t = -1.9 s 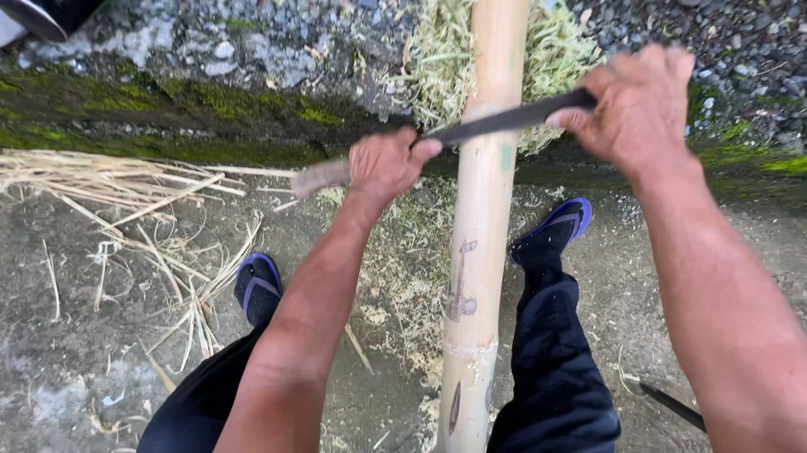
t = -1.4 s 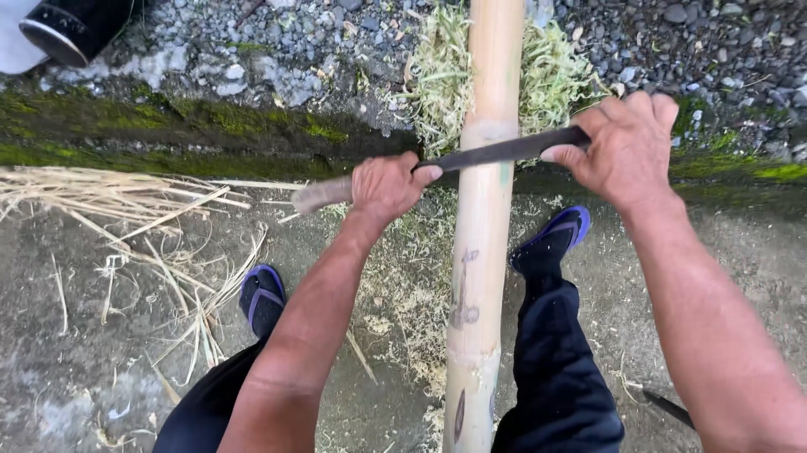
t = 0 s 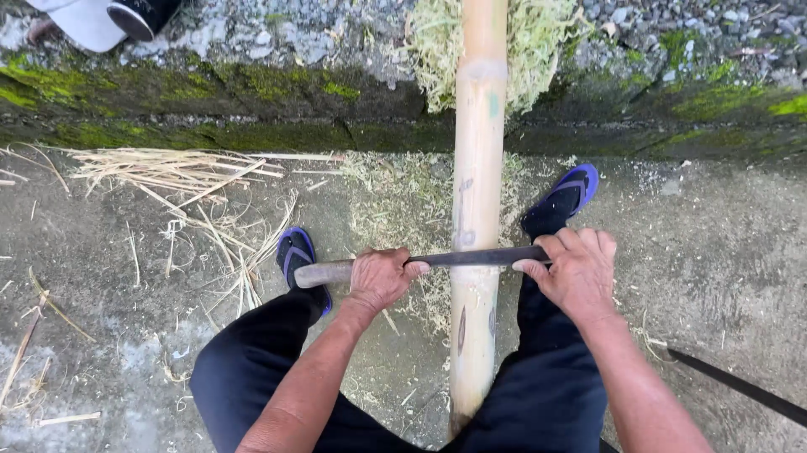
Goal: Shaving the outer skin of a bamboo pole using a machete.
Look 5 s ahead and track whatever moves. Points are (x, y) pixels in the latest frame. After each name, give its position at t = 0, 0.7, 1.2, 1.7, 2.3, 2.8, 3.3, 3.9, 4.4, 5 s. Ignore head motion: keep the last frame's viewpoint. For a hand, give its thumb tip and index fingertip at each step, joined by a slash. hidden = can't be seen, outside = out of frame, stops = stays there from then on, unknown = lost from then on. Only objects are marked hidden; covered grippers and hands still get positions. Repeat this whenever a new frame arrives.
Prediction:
machete with wooden handle: (451, 258) (464, 81) (451, 232) (465, 94) (464, 152) (460, 214) (464, 110) (446, 224) (451, 213) (451, 251)
left hand: (429, 258)/(403, 268) (437, 99)/(408, 117) (425, 243)/(399, 253) (444, 105)/(411, 124) (436, 159)/(403, 179) (434, 220)/(406, 239) (436, 121)/(406, 140) (421, 232)/(394, 244) (422, 231)/(400, 240) (426, 255)/(406, 266)
right hand: (516, 269)/(539, 242) (541, 73)/(564, 51) (511, 235)/(535, 215) (538, 93)/(565, 76) (525, 151)/(560, 143) (520, 219)/(548, 199) (530, 110)/(561, 98) (507, 224)/(532, 204) (505, 216)/(527, 192) (504, 251)/(523, 227)

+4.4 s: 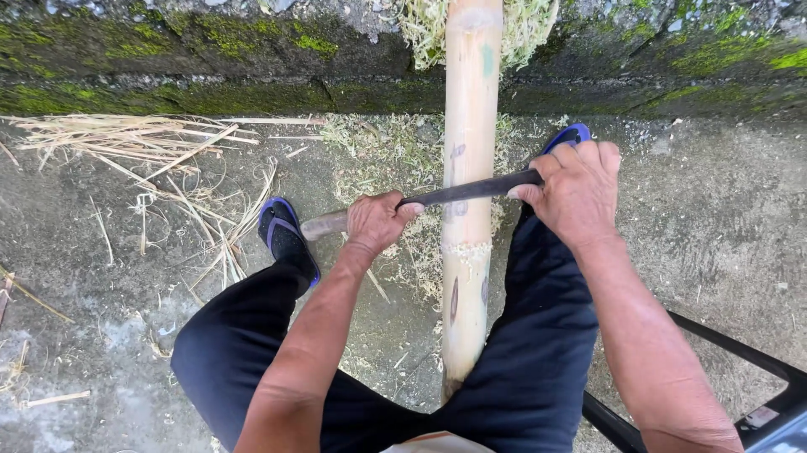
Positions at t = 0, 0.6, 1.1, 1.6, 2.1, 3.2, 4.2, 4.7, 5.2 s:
machete with wooden handle: (451, 194) (452, 233) (447, 214) (443, 193) (440, 224) (444, 177) (462, 235) (460, 216) (456, 271)
left hand: (420, 213)/(397, 222) (425, 237)/(404, 248) (410, 218)/(393, 232) (405, 202)/(387, 217) (411, 238)/(386, 243) (416, 199)/(393, 208) (431, 256)/(410, 260) (431, 239)/(412, 242) (420, 302)/(413, 259)
right hand: (510, 198)/(534, 171) (509, 235)/(529, 210) (492, 218)/(519, 197) (495, 196)/(517, 176) (502, 222)/(525, 198) (638, 228)/(681, 216) (662, 271)/(657, 257) (650, 263)/(661, 245) (555, 225)/(546, 237)

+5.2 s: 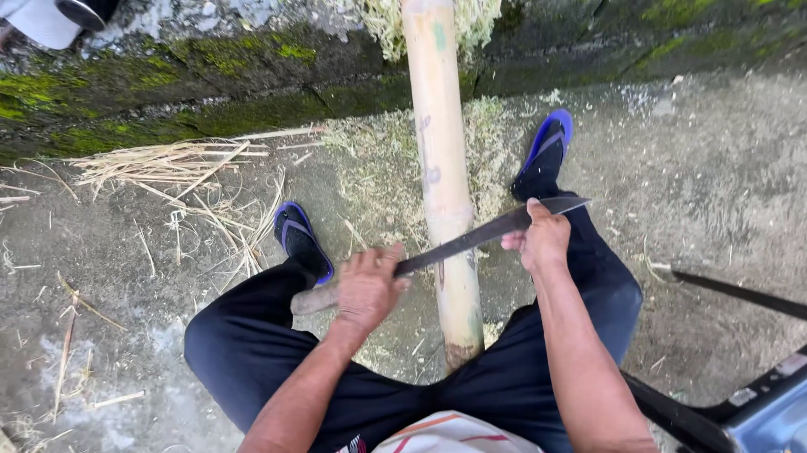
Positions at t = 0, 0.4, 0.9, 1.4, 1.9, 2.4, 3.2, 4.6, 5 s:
machete with wooden handle: (441, 252) (438, 236) (439, 241) (448, 236) (452, 248) (455, 242) (457, 222) (456, 229) (454, 173)
left hand: (408, 282)/(397, 242) (372, 252)/(364, 247) (375, 255)/(367, 250) (371, 257)/(370, 260) (383, 268)/(382, 255) (384, 254)/(383, 252) (393, 258)/(397, 236) (390, 252)/(394, 253) (388, 224)/(385, 219)
right hand: (533, 197)/(527, 211) (546, 195)/(534, 214) (544, 199)/(532, 216) (549, 186)/(530, 211) (553, 203)/(530, 224) (556, 199)/(535, 212) (528, 180)/(512, 206) (532, 185)/(517, 208) (529, 127)/(519, 159)

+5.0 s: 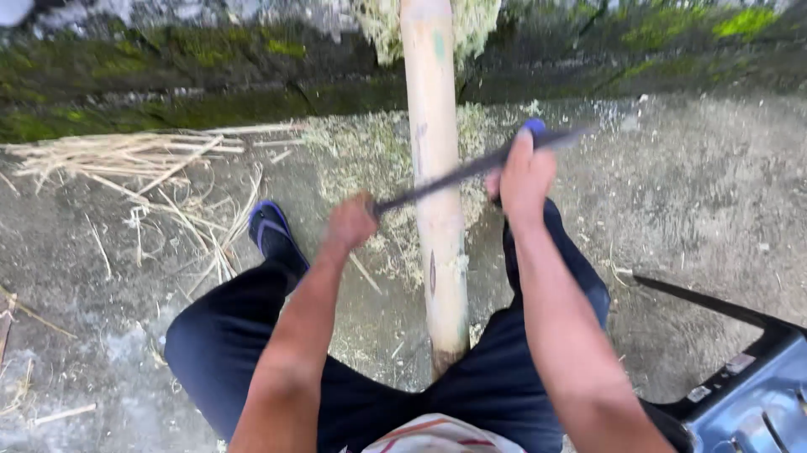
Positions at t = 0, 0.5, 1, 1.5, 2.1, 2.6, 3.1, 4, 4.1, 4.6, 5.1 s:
machete with wooden handle: (446, 180) (444, 229) (447, 238) (443, 220) (433, 238) (427, 176) (410, 189) (425, 212) (426, 222) (423, 201) (425, 211)
left hand: (377, 228)/(374, 223) (369, 247)/(369, 245) (370, 261)/(369, 255) (372, 235)/(366, 242) (369, 253)/(366, 254) (373, 210)/(363, 193) (394, 205)/(371, 220) (393, 227)/(376, 240) (395, 241)/(378, 248) (395, 219)/(374, 231) (396, 228)/(368, 240)
right hand: (525, 139)/(513, 170) (540, 188)/(524, 202) (545, 213)/(531, 225) (543, 178)/(529, 186) (531, 209)/(515, 220) (493, 139)/(515, 138) (480, 172)/(493, 160) (463, 200)/(475, 178) (468, 215)/(479, 189) (467, 192)/(483, 173) (476, 204)/(489, 187)

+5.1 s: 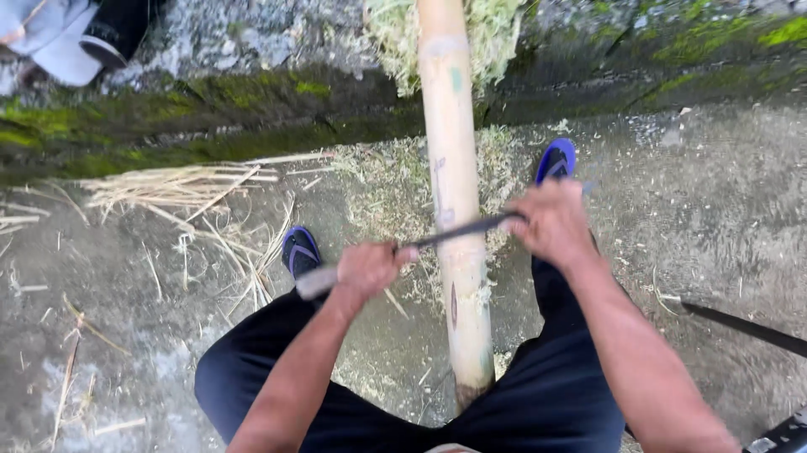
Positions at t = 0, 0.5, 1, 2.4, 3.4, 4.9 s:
machete with wooden handle: (444, 235) (446, 259) (455, 285) (342, 201) (507, 198) (456, 190)
bamboo pole: (451, 151) (451, 151) (451, 151) (439, 143) (469, 143) (446, 134)
left hand: (415, 253)/(388, 263) (422, 274)/(396, 281) (435, 299)/(405, 307) (391, 300)/(376, 284) (412, 284)/(403, 257) (398, 244)/(386, 237)
right hand: (495, 230)/(509, 211) (507, 255)/(515, 236) (519, 281)/(521, 261) (434, 276)/(477, 227) (445, 243)/(464, 208) (453, 239)/(471, 216)

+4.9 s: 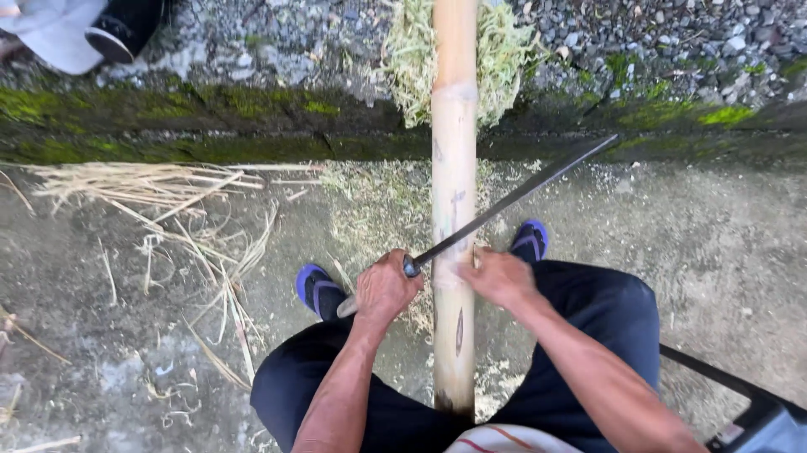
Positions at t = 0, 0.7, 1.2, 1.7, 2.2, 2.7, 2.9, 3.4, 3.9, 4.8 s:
machete with wooden handle: (469, 228) (442, 116) (443, 105) (449, 141) (437, 232) (440, 281) (444, 205) (440, 135) (435, 233) (437, 196)
bamboo pole: (454, 179) (455, 203) stops
left hand: (414, 272)/(402, 265) (414, 123)/(393, 142) (421, 115)/(392, 125) (427, 149)/(393, 157) (419, 241)/(387, 252) (418, 291)/(394, 294) (424, 209)/(394, 226) (427, 143)/(393, 150) (423, 238)/(390, 252) (425, 203)/(392, 215)
right hand: (459, 271)/(474, 252) (511, 113)/(523, 114) (510, 108)/(532, 98) (509, 145)/(527, 140) (499, 232)/(516, 227) (505, 280)/(521, 259) (508, 203)/(526, 197) (503, 141)/(522, 131) (501, 232)/(517, 228) (502, 193)/(518, 185)

